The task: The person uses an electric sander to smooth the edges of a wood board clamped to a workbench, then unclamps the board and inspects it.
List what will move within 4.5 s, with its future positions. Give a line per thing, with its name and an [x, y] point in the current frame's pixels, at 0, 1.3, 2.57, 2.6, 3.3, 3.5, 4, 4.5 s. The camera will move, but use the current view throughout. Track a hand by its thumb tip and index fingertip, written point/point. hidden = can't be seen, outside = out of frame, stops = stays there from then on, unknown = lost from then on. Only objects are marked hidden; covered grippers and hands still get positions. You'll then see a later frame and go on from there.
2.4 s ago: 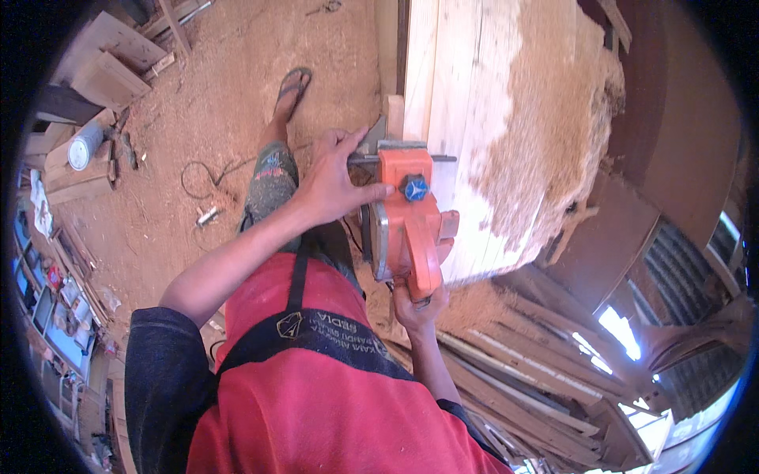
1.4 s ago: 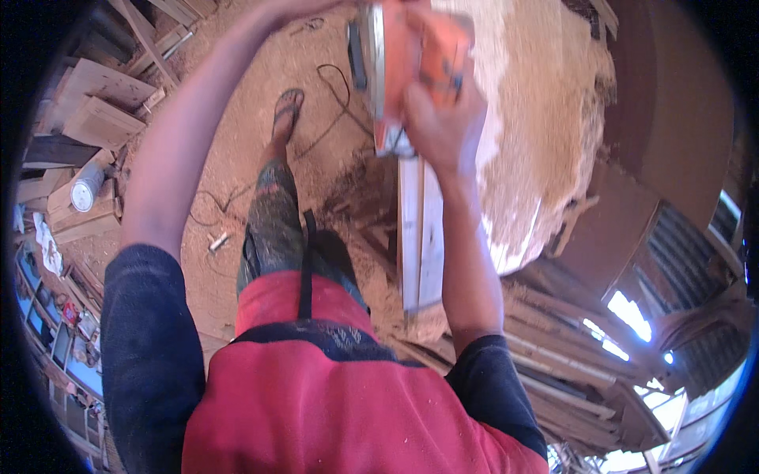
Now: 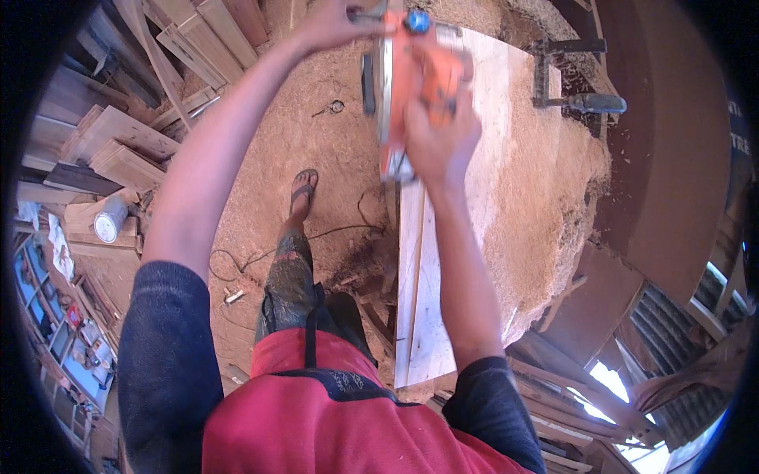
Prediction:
orange electric planer: [415, 85] [394, 379] [405, 153] [397, 187] [396, 386] [397, 356] [410, 140] [406, 59]
left hand: [390, 35]/[372, 13] [381, 373]/[367, 344] [381, 93]/[351, 65] [375, 127]/[345, 94] [382, 379]/[367, 350] [381, 344]/[364, 308] [383, 97]/[356, 68] outside
right hand: [419, 100]/[431, 92] [389, 405]/[397, 400] [404, 187]/[430, 161] [398, 227]/[426, 200] [392, 411]/[399, 406] [391, 386]/[401, 378] [408, 187]/[420, 176] [411, 51]/[429, 46]

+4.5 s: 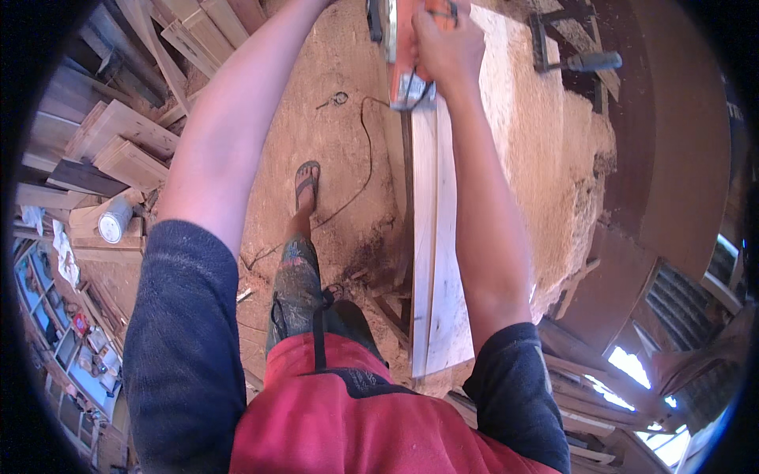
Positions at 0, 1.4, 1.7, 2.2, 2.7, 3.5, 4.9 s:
orange electric planer: [413, 30] [421, 233] [421, 72] [408, 38] [417, 365] [422, 281] [422, 352]
left hand: outside [393, 201]/[365, 152] [391, 40]/[360, 13] outside [399, 355]/[385, 322] [397, 255]/[371, 206] [407, 340]/[389, 305]
right hand: [419, 14]/[434, 13] [420, 286]/[428, 277] [423, 102]/[433, 96] [407, 23]/[421, 37] [412, 394]/[423, 386] [417, 327]/[428, 318] [422, 384]/[429, 378]

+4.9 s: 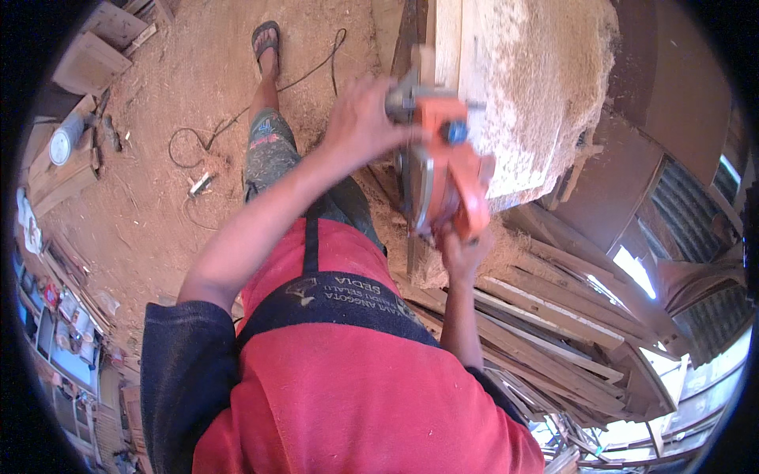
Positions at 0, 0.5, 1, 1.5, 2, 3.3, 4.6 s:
orange electric planer: [444, 164] [442, 179] [442, 191] [441, 207] [446, 179] [362, 198] [474, 125]
left hand: [423, 137]/[394, 87] [420, 150]/[401, 99] [425, 170]/[402, 108] [419, 189]/[395, 130] [424, 148]/[409, 99] [312, 165]/[277, 120] [459, 45]/[446, 25]
right hand: [442, 224]/[451, 216] [441, 233]/[451, 220] [440, 242]/[454, 226] [430, 260]/[443, 249] [445, 229]/[454, 220] [370, 275]/[389, 250] [469, 145]/[480, 131]

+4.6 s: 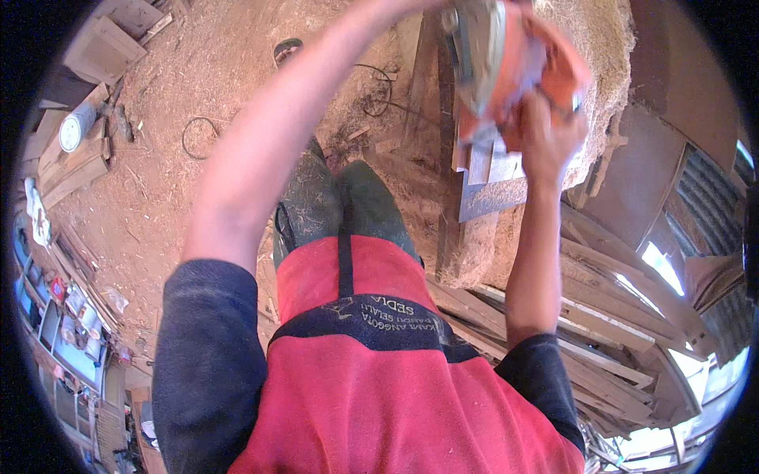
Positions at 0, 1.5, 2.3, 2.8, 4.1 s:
orange electric planer: [516, 71] hidden hidden [490, 19] outside
right hand: [513, 93]/[523, 80] outside outside [493, 109]/[501, 107] outside

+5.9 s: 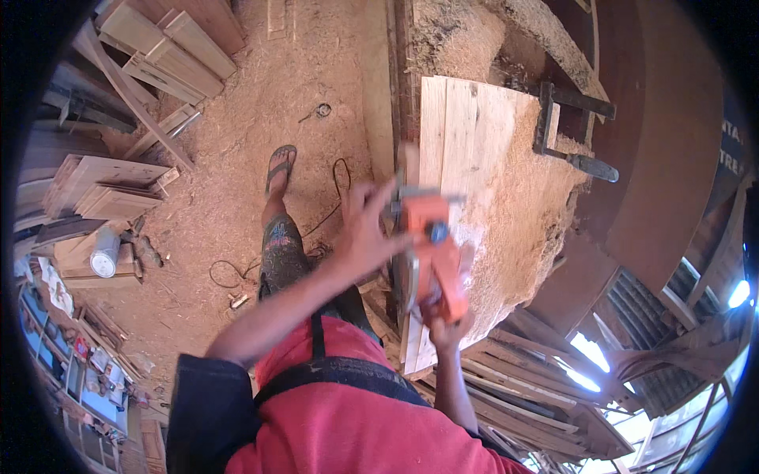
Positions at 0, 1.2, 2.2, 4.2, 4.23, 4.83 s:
orange electric planer: [432, 252] [432, 108] [271, 401] [503, 332] stops
left hand: [417, 233]/[396, 174] [400, 24]/outside [411, 275]/[394, 268] [353, 163]/[349, 166] [351, 163]/[347, 167] [378, 207]/[369, 209]
right hand: [432, 296]/[442, 285] [466, 188]/[466, 162] [284, 415]/[284, 414] [490, 350]/[504, 354] [488, 353]/[502, 358] [498, 298]/[503, 293]

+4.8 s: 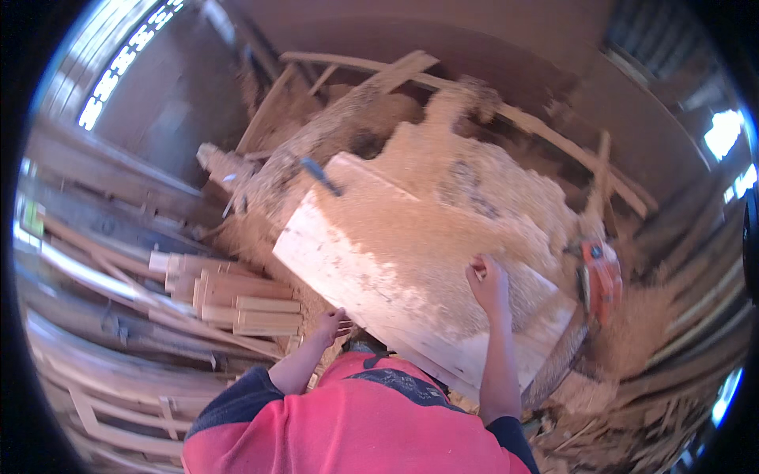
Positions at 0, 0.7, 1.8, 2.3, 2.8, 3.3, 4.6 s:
left hand: [342, 309]/[346, 315] [271, 247]/[271, 255] [329, 182]/[327, 183] [324, 185]/[326, 169] [336, 181]/[324, 171] [344, 189]/[333, 173] [304, 177]/[299, 169]
right hand: [466, 272]/[472, 261] [298, 171]/[307, 177] [396, 292]/[408, 291] [408, 321]/[426, 327] stops

